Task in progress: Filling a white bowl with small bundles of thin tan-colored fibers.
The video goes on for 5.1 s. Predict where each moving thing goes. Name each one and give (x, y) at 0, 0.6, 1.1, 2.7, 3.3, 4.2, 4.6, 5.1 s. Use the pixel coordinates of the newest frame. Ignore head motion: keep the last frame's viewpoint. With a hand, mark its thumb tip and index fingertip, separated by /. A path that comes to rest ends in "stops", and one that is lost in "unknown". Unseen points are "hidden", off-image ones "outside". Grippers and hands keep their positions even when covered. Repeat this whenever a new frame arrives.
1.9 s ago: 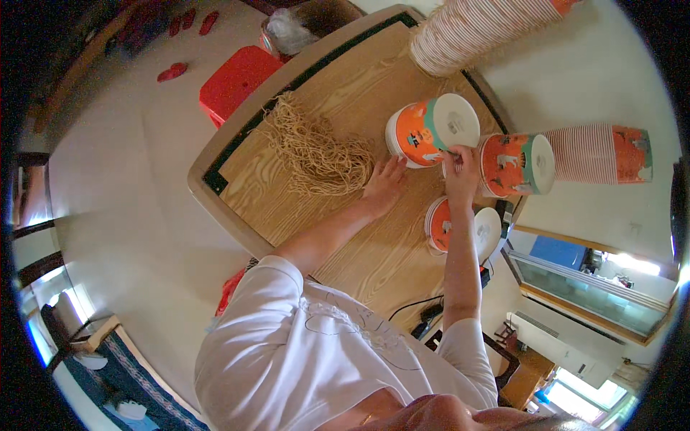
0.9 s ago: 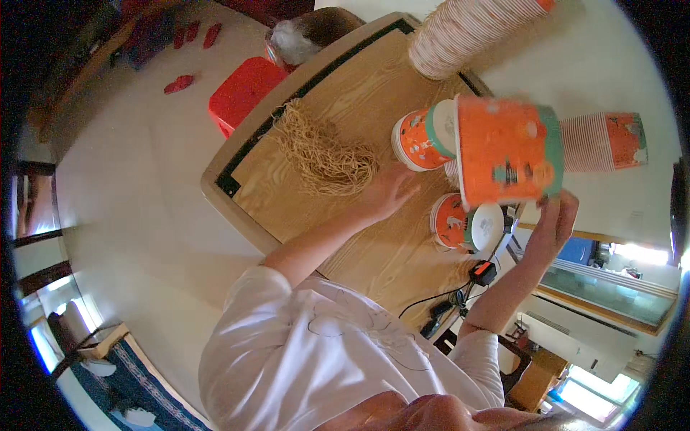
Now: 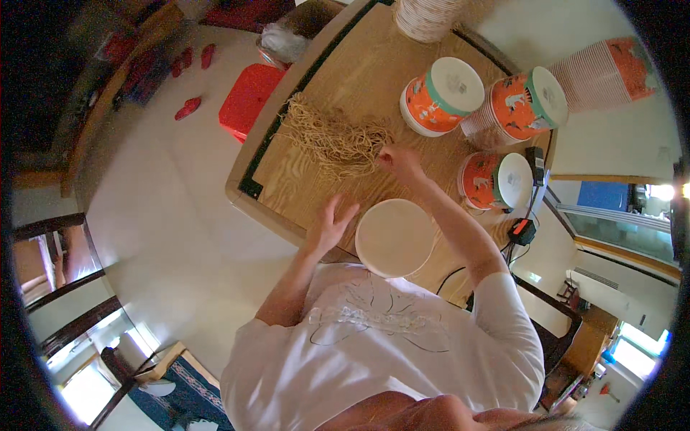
orange paper bucket with white interior: (396, 237) (396, 237) (396, 237) (396, 237) (396, 237) (382, 236) stops
tan twine strand: hidden (381, 151) (398, 191) (327, 248) (330, 243) (336, 248) stops
left hand: (354, 211)/(343, 196) (375, 164)/(372, 139) (310, 177)/(309, 172) (389, 239)/(387, 238) (398, 238)/(397, 234) (414, 235)/(413, 230) (407, 227)/(406, 223) (414, 232)/(414, 227)
right hand: (382, 160)/(383, 159) (400, 152)/(399, 146) (448, 207)/(452, 204) (402, 245)/(404, 231) (410, 242)/(410, 238) (425, 231)/(425, 231) (432, 220)/(427, 219) (423, 236)/(420, 230)

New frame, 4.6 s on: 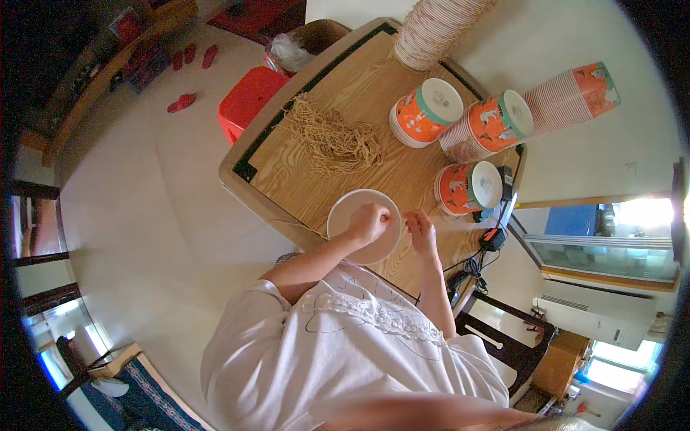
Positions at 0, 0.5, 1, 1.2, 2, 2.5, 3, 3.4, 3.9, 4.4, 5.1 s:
orange paper bucket with white interior: (363, 226) (364, 227) (364, 226) (364, 226) (364, 227) (370, 228) (386, 247) (387, 247) (388, 247) (385, 245) (381, 247)
tan twine strand: (321, 235) (319, 232) (323, 234) (324, 234) (322, 234) (331, 207) (385, 202) (382, 202) (388, 201) (379, 203) (380, 204)
left hand: (388, 221)/(387, 218) (396, 223)/(395, 220) (395, 221)/(394, 217) (390, 221)/(387, 219) (392, 220)/(389, 217) (391, 201)/(391, 199) (388, 207)/(385, 204) (386, 206)/(384, 205) (386, 206)/(382, 206) (375, 210)/(377, 204) (381, 200)/(380, 203)
right hand: (411, 218)/(406, 217) (404, 226)/(402, 221) (406, 218)/(405, 222) (412, 214)/(409, 220) (402, 222)/(399, 217) (406, 203)/(406, 201) (392, 199)/(393, 198) (385, 195)/(385, 197) (392, 198)/(395, 199) (390, 199)/(393, 200) (388, 202)/(388, 200)

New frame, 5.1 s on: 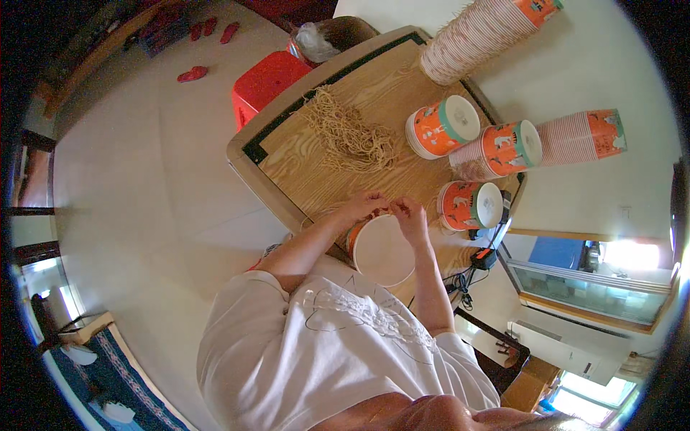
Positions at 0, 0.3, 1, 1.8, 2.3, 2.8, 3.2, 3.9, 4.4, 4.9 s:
left hand: (388, 204)/(387, 207) (387, 202)/(385, 206) (388, 203)/(389, 206) (388, 204)/(387, 203) (384, 208)/(383, 204) (377, 200)/(376, 200) (382, 200)/(381, 201) (379, 202)/(379, 200) (375, 203)/(370, 201) (369, 214)/(368, 210)

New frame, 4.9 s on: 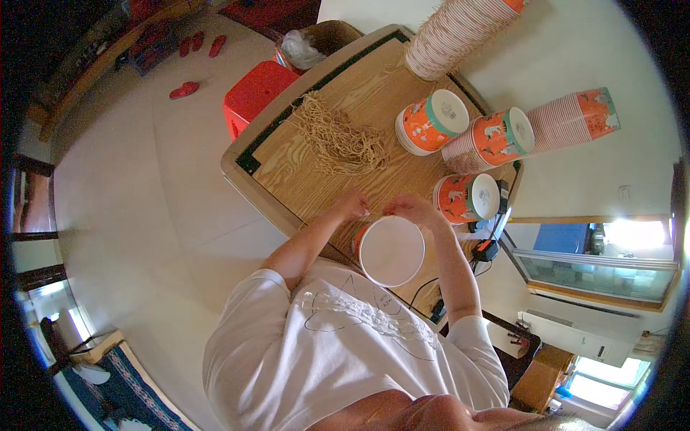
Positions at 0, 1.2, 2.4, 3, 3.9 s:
orange paper bucket with white interior: (389, 251) (366, 230) (358, 228) stops
tan twine strand: (373, 215) (365, 202) (375, 221) (375, 228) (372, 230)
left hand: (366, 215)/(365, 211) (324, 183)/(335, 170) (377, 219)/(375, 219) (375, 232)/(375, 236) (366, 231)/(371, 216)
right hand: (394, 213)/(389, 214) (398, 251)/(402, 248) (394, 235)/(397, 221) (386, 228)/(383, 228) (388, 236)/(388, 230)

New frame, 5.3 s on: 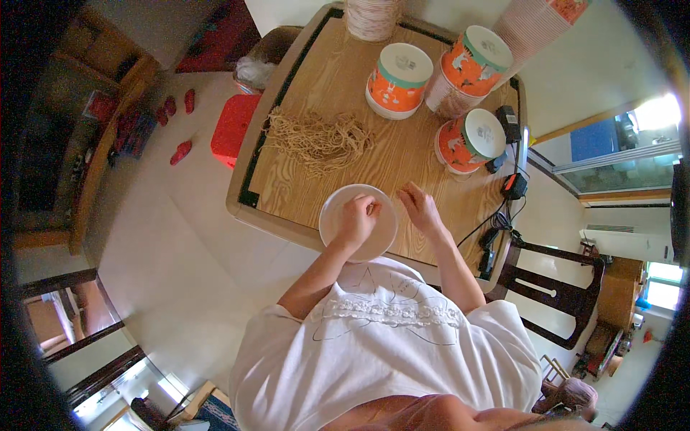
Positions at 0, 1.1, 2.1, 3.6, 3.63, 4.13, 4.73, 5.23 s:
orange paper bucket with white interior: (358, 223) (358, 221) (405, 233) stops
tan twine strand: (386, 205) (380, 188) (405, 215) (408, 219) (408, 219) (411, 219) (411, 223) (410, 226)
left hand: (378, 207)/(375, 206) (371, 187)/(374, 182) (391, 200)/(393, 196) (391, 193)/(395, 190) (391, 193)/(395, 190) (393, 190)/(397, 190) (384, 183)/(387, 184) (388, 187)/(387, 191)
right hand: (400, 193)/(406, 195) (390, 188)/(390, 186) (393, 185)/(393, 183) (400, 189)/(400, 185) (401, 189)/(400, 185) (400, 189)/(400, 188) stops

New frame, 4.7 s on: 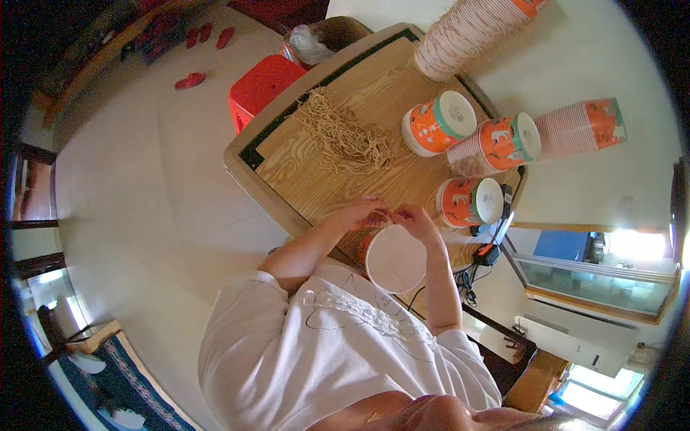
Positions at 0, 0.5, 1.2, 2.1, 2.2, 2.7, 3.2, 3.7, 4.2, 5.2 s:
orange paper bucket with white interior: (394, 258) (393, 259) (395, 258) (396, 259) (397, 261) (399, 260) (399, 260) (401, 264) (402, 263) (472, 215)
left hand: (387, 204)/(388, 207) (389, 210)/(386, 212) (380, 211)/(377, 214) (384, 215)/(378, 219) (382, 215)/(376, 218) (387, 227)/(386, 223) (390, 223)/(390, 222) (389, 226)/(386, 223) (378, 247)/(374, 228) (443, 239)/(457, 203)
right hand: (395, 216)/(397, 218) (393, 218)/(395, 218) (395, 219)/(395, 219) (399, 218)/(394, 220) (399, 222)/(395, 224) (402, 222)/(398, 219) (401, 222)/(397, 222) (402, 227)/(398, 227) (390, 259)/(395, 243) (489, 241)/(491, 229)

